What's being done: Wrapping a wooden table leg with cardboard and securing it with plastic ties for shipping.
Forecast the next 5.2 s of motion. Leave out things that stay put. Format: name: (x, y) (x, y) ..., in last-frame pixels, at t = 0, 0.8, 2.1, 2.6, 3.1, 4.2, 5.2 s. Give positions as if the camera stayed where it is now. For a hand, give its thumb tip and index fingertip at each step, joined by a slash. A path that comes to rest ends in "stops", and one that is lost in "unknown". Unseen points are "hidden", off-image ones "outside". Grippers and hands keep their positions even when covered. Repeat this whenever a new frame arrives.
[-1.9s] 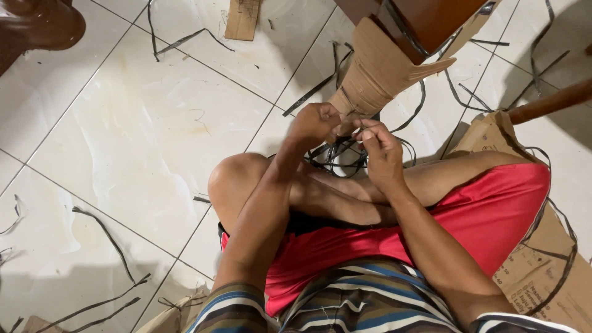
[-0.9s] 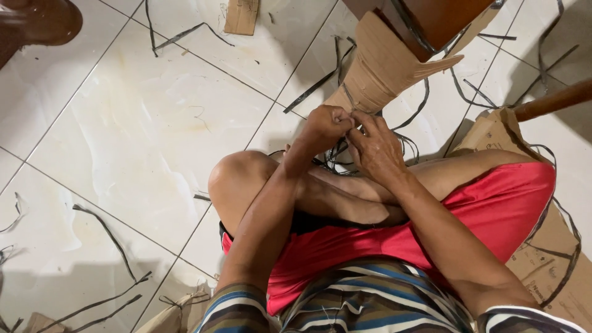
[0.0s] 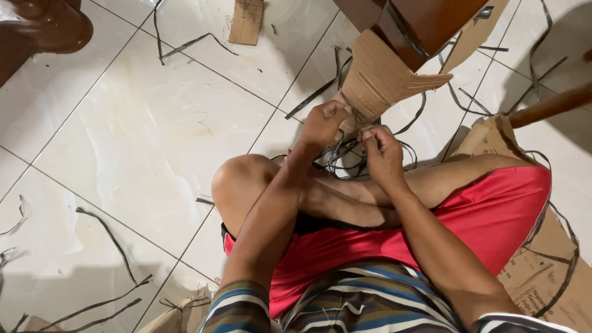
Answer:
black plastic tie: (356, 122) (365, 117) (374, 106) (378, 115) (366, 119) (360, 114) (359, 118)
left hand: (346, 112)/(352, 115) (356, 104)/(343, 80) (361, 60)/(362, 61) (345, 47)/(369, 64) (349, 51)/(364, 62) (344, 84)/(343, 76) (345, 100)/(337, 89)
right hand: (368, 130)/(362, 141) (377, 120)/(375, 126) (377, 100)/(389, 90) (394, 109)/(408, 90) (374, 121)/(367, 124) (380, 116)/(381, 114) (387, 115)/(384, 112)

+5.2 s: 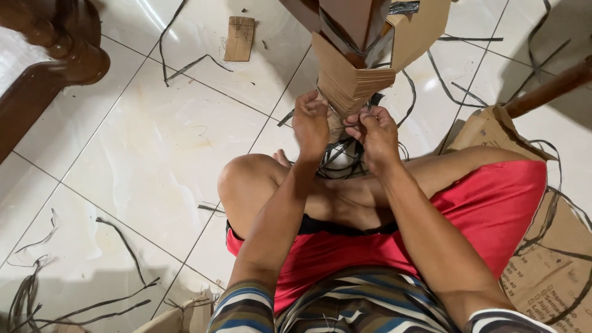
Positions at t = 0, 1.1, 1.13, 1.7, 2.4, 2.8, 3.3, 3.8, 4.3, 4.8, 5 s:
creased cardboard wrap: (346, 87) (346, 87) (346, 87) (346, 87) (351, 85) (351, 76) (349, 75) (347, 85) (342, 93) stops
black plastic tie: (339, 120) (346, 112) (347, 112) (353, 113) (353, 124) (359, 116) (360, 112) (359, 119) (338, 124) (318, 118) (328, 129)
left hand: (322, 104)/(315, 94) (344, 118)/(350, 121) (345, 118)/(351, 121) (356, 121)/(353, 121) (336, 126)/(318, 94) (365, 100)/(318, 65) (366, 98)/(318, 64) (358, 116)/(320, 77) (359, 131)/(321, 82) (310, 93)/(320, 84) (313, 80)/(321, 90)
right hand: (364, 115)/(362, 112) (354, 122)/(345, 128) (353, 121)/(345, 127) (360, 115)/(354, 123) (361, 124)/(349, 134) (373, 120)/(359, 132) (385, 118)/(371, 130) (384, 124)/(370, 134) (354, 130)/(347, 123) (330, 128)/(338, 117) (331, 127)/(337, 115)

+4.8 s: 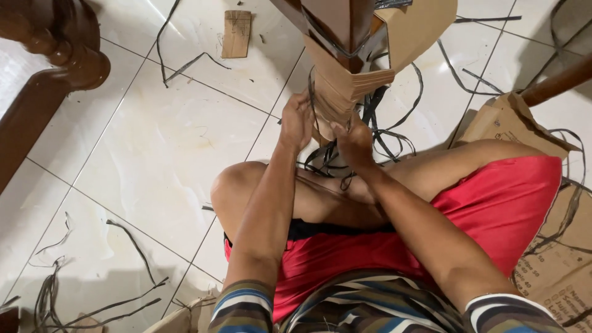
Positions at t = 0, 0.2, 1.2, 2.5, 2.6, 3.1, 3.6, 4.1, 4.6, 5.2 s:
black plastic tie: (316, 113) (327, 124) (332, 125) (332, 133) (333, 134) (339, 141) (343, 142) (345, 148) (346, 151) (344, 143)
left hand: (306, 88)/(317, 77) (308, 74)/(319, 83) (307, 87)/(322, 95) (321, 127)/(319, 131) (327, 127)/(322, 134) (341, 135)/(345, 137) (344, 138)/(346, 141) (337, 139)/(346, 143) (340, 137)/(349, 141) (340, 132)/(347, 136)
right hand: (330, 123)/(338, 111) (331, 122)/(337, 108) (334, 123)/(346, 111) (333, 128)/(345, 131) (334, 128)/(347, 129) (350, 156)/(351, 152) (350, 142)/(344, 157) (356, 157)/(350, 159) (363, 170)/(351, 162) (372, 147)/(367, 150)

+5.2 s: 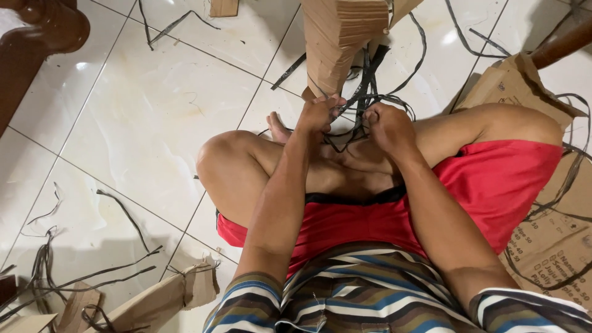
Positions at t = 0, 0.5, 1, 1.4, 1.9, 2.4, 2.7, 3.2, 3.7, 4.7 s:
left hand: (336, 97)/(343, 101) (342, 105)/(338, 108) (336, 102)/(332, 108) (329, 99)/(332, 104) (332, 97)/(335, 101) (337, 98)/(343, 103) (330, 96)/(335, 98) (333, 104)/(337, 106) (333, 99)/(337, 104) (287, 69)/(297, 75)
right hand: (369, 112)/(364, 116) (343, 97)/(341, 97) (346, 100)/(342, 103) (351, 101)/(348, 100) (346, 98)/(333, 100) (346, 90)/(343, 91) (357, 85)/(353, 86) (337, 101)/(335, 102) (339, 109)/(340, 107) (390, 67)/(389, 85)

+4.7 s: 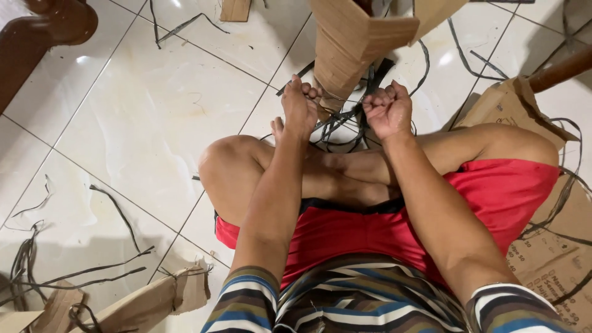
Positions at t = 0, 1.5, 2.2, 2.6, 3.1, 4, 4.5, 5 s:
black plastic tie: (337, 113) (339, 101) (339, 106) (336, 102) (338, 107) (334, 103) stops
left hand: (294, 78)/(304, 84) (339, 100)/(331, 105) (330, 104)/(330, 103) (330, 111)/(335, 112) (336, 114)/(340, 113) (330, 113)/(326, 104) stops
right hand: (394, 83)/(392, 99) (341, 98)/(359, 108) (361, 114)/(353, 112) (343, 123)/(336, 101) (350, 121)/(332, 102) (346, 114)/(335, 106) (338, 105)/(340, 109) (335, 111)/(333, 118)

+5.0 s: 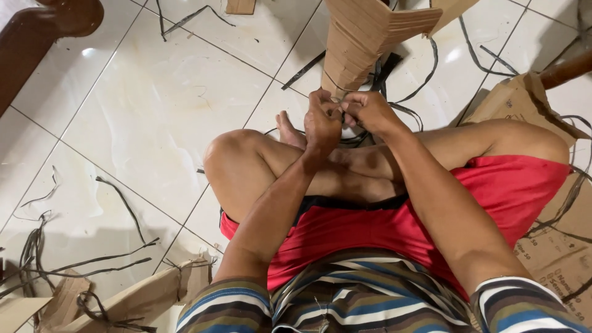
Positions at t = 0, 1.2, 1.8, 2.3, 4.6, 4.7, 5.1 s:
black plastic tie: (339, 96) (346, 100) (345, 99) (343, 100) (338, 107) (338, 106) (337, 111)
left hand: (337, 111)/(330, 97) (343, 109)/(347, 108) (334, 107)/(338, 107) (331, 101)/(333, 102) (324, 121)/(326, 125) stops
right hand: (342, 106)/(340, 112) (359, 95)/(350, 103) (365, 93)/(362, 99) (371, 85)/(370, 88) unknown

